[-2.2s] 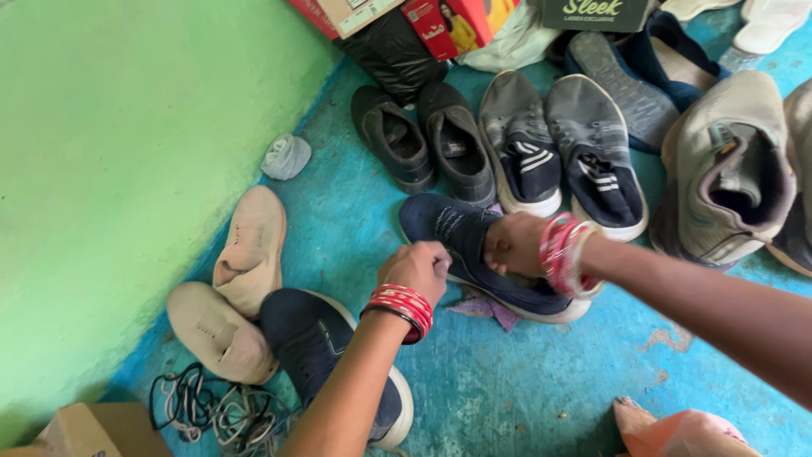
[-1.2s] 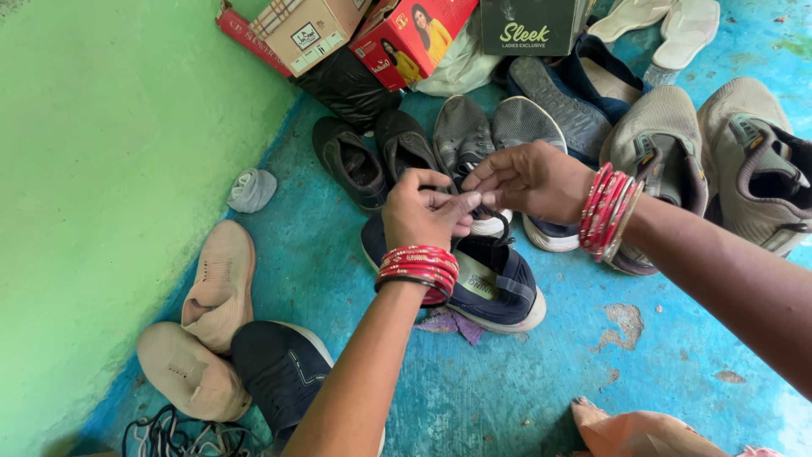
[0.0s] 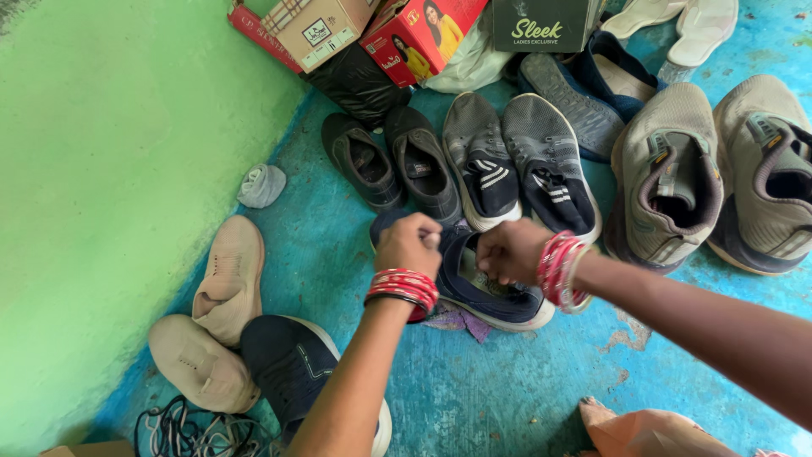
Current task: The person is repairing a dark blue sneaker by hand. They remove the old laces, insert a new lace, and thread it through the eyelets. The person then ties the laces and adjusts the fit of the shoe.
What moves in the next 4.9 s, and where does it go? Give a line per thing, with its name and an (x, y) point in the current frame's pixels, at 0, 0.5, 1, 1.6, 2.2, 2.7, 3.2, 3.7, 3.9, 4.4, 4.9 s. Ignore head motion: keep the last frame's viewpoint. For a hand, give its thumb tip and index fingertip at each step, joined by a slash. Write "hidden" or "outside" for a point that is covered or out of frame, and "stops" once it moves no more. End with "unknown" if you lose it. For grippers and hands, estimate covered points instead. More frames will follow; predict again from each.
dark blue sneaker with white sole: (459, 272) (464, 268) (470, 252) (482, 241) (484, 254) (484, 259) (483, 265) (481, 268) (482, 270) (476, 268) (480, 273)
dark speckled shoelace: (449, 241) (437, 222) (437, 222) (437, 222) (471, 212) (466, 223) (467, 229) (461, 236) (440, 234) (419, 251) (396, 250)
left hand: (431, 238)/(434, 231) (422, 263)/(386, 254) (448, 256)/(398, 211) (455, 251)/(415, 201) (482, 236)/(476, 211) (484, 249)/(476, 223) (469, 247)/(462, 238) (464, 256)/(460, 252) (415, 232)/(416, 234) (373, 204)/(373, 205) (339, 243)/(345, 245)
right hand: (491, 265)/(487, 268) (471, 259)/(464, 254) (482, 241)/(471, 228) (495, 245)/(480, 230) (489, 248)/(477, 236) (491, 248)/(480, 242) (484, 252)/(476, 242) (483, 251)/(476, 242) (501, 271)/(478, 252) (508, 232)/(501, 251) (492, 268)/(494, 268)

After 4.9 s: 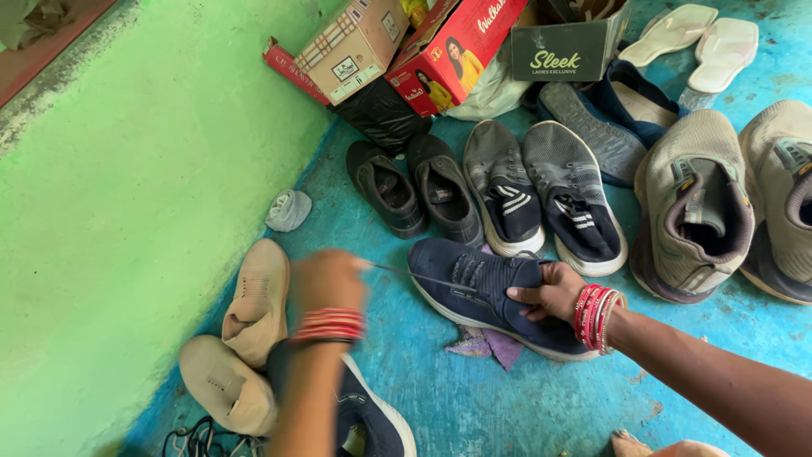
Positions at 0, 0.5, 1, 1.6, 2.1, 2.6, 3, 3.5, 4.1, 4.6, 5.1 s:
dark blue sneaker with white sole: (497, 297) (488, 299) (489, 301) (493, 309) (494, 316) stops
dark speckled shoelace: (416, 275) (402, 274) (416, 279) (466, 300) (471, 306) (474, 313) (474, 314) (468, 312) (475, 305) stops
left hand: (359, 266)/(365, 268) (341, 247)/(333, 254) (363, 274)/(352, 283) (451, 294)/(446, 300) (469, 300)/(461, 293) (472, 297)/(461, 302) (474, 303)/(467, 304) (441, 276)/(443, 266) (461, 291)/(471, 289) (457, 289)/(461, 273) (459, 292)/(455, 267)
right hand: (509, 292)/(510, 291) (502, 299)/(503, 299) (503, 292)/(500, 294) (502, 300)/(490, 291) (492, 307)/(485, 299) (493, 310)/(487, 301) (495, 312)/(487, 302) (494, 303)/(490, 295) (491, 307)/(483, 297) stops

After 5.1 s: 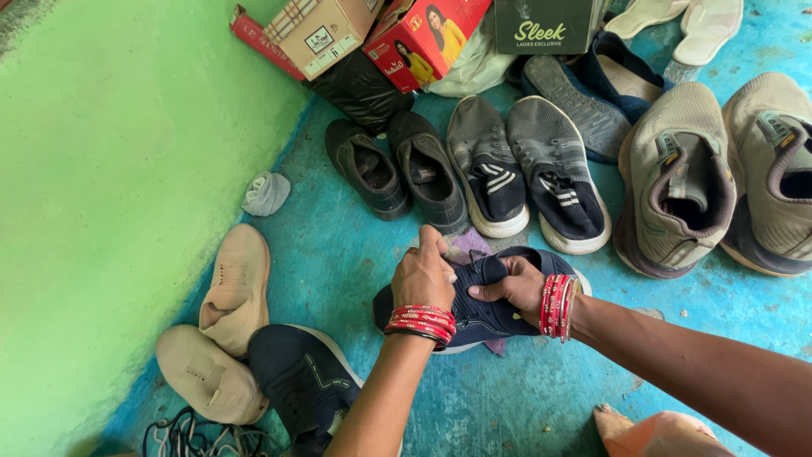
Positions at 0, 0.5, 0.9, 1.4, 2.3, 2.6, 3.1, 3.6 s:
dark speckled shoelace: (461, 282) (464, 279) (462, 275) (459, 283) (467, 285) (471, 288) (474, 293) (459, 302)
left hand: (444, 275)/(439, 249) (458, 280)/(441, 240) (447, 272)/(445, 247) (446, 276)/(446, 256) (452, 275)/(449, 276) (455, 277)/(450, 277) (461, 282)/(460, 286) (431, 284)/(433, 270)
right hand: (473, 293)/(466, 280) (471, 296)/(463, 284) (471, 296)/(464, 284) (498, 300)/(482, 289) (508, 286)/(489, 280) (510, 257)/(479, 283) (490, 292)/(488, 287) (523, 288)/(517, 289)

